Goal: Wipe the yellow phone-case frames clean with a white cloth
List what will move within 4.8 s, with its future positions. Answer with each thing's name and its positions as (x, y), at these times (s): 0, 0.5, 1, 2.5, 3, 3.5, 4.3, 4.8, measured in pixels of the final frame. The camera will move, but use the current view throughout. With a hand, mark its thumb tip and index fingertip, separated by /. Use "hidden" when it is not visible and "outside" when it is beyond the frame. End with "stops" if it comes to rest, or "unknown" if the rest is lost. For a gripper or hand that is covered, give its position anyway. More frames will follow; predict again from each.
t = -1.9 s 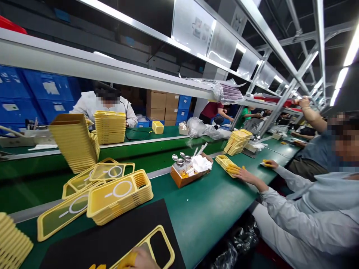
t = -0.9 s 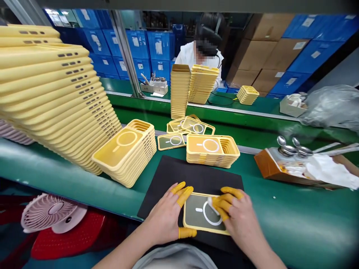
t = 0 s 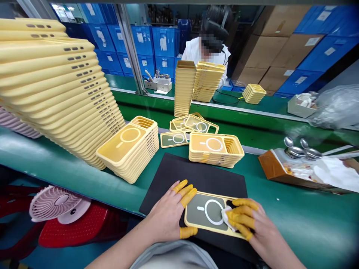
white cloth: (227, 217) (271, 205) (192, 216) hidden hidden hidden (222, 216) (202, 202)
yellow phone case with ring: (216, 214) (214, 199) (212, 204) (126, 136) stops
yellow phone case with ring: (215, 144) (215, 144) (215, 144) (215, 144) (218, 146) (216, 216) stops
left hand: (195, 233)/(198, 193) (196, 190)/(198, 186) (199, 229)/(191, 185) (124, 150)/(109, 144) (203, 164)/(199, 149) (200, 244)/(199, 207) (198, 238)/(194, 189) (199, 236)/(196, 192)
right hand: (234, 221)/(230, 217) (284, 211)/(274, 201) (202, 213)/(194, 212) unknown

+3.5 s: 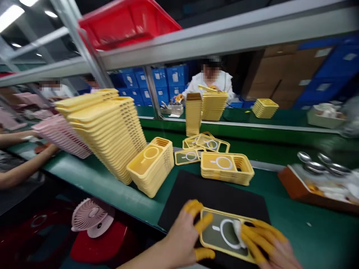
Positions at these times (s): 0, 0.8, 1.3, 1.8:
white cloth: hidden (238, 234) (217, 218) (209, 224)
left hand: (219, 264)/(215, 223) (216, 256)/(209, 204) (217, 255)/(211, 207) (218, 256)/(212, 210)

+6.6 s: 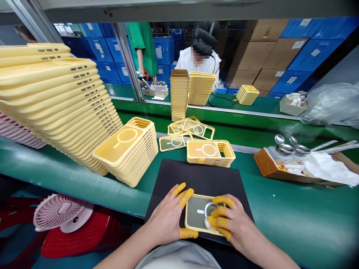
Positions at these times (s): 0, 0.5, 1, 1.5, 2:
white cloth: (209, 223) (213, 206) (197, 206) (260, 206) (222, 194)
yellow phone case with ring: (213, 215) (214, 216) (217, 216) (218, 214) (212, 204)
left hand: (198, 241)/(194, 193) (198, 238)/(196, 193) (199, 239)/(197, 192) (198, 229)/(202, 197) (203, 234)/(193, 187)
right hand: (216, 222)/(211, 224) (212, 206)/(206, 207) (210, 206)/(203, 206) (261, 206)/(259, 200) (224, 197)/(221, 194)

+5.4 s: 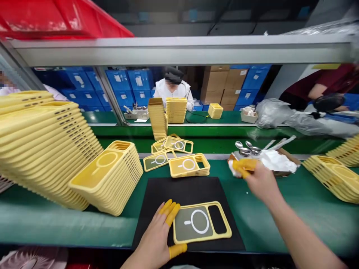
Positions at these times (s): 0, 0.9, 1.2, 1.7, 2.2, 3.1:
white cloth: (234, 167) (208, 223) (188, 217) (233, 198) (172, 229) (191, 201)
yellow phone case with ring: (201, 222) (200, 223) (202, 222) (193, 196) (197, 216) (196, 217)
left hand: (183, 244)/(181, 207) (187, 251)/(182, 207) (187, 250)/(180, 207) (180, 204)/(181, 212) (186, 242)/(173, 202) (186, 242)/(174, 202)
right hand: (238, 169)/(236, 166) (207, 222)/(201, 224) (193, 215)/(185, 217) (236, 197)/(234, 193) (182, 223)/(174, 229) (194, 205)/(188, 204)

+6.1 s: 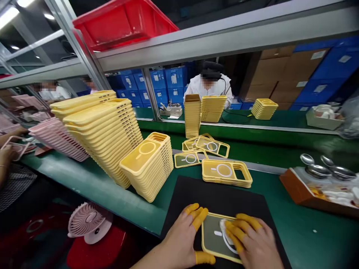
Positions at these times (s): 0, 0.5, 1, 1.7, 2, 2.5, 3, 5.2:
white cloth: (225, 229) hidden hidden (218, 238) (250, 243) (318, 167) (210, 228) hidden
yellow phone case with ring: (233, 238) (214, 219) (237, 238) (239, 239) (239, 239) (229, 217) (235, 230) (145, 146)
left hand: outside/(207, 211) (207, 229)/(210, 212) (217, 266)/(210, 211) (214, 258)/(210, 211) (215, 259)/(216, 216) (209, 219)/(210, 207) (218, 258)/(212, 206) (222, 185)/(222, 183)

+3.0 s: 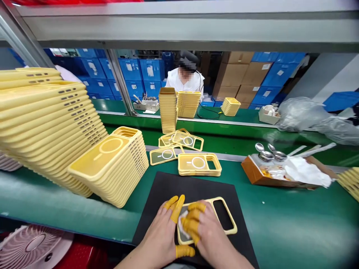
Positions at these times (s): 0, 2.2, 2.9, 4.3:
white cloth: (183, 223) hidden (191, 226) (269, 153)
yellow phone case with ring: (206, 219) (105, 144) stops
yellow phone case with ring: (199, 162) (202, 163) (207, 220) (199, 206)
left hand: (191, 250)/(185, 201) (195, 178)/(195, 176) (187, 245)/(183, 201) (180, 206)/(183, 195)

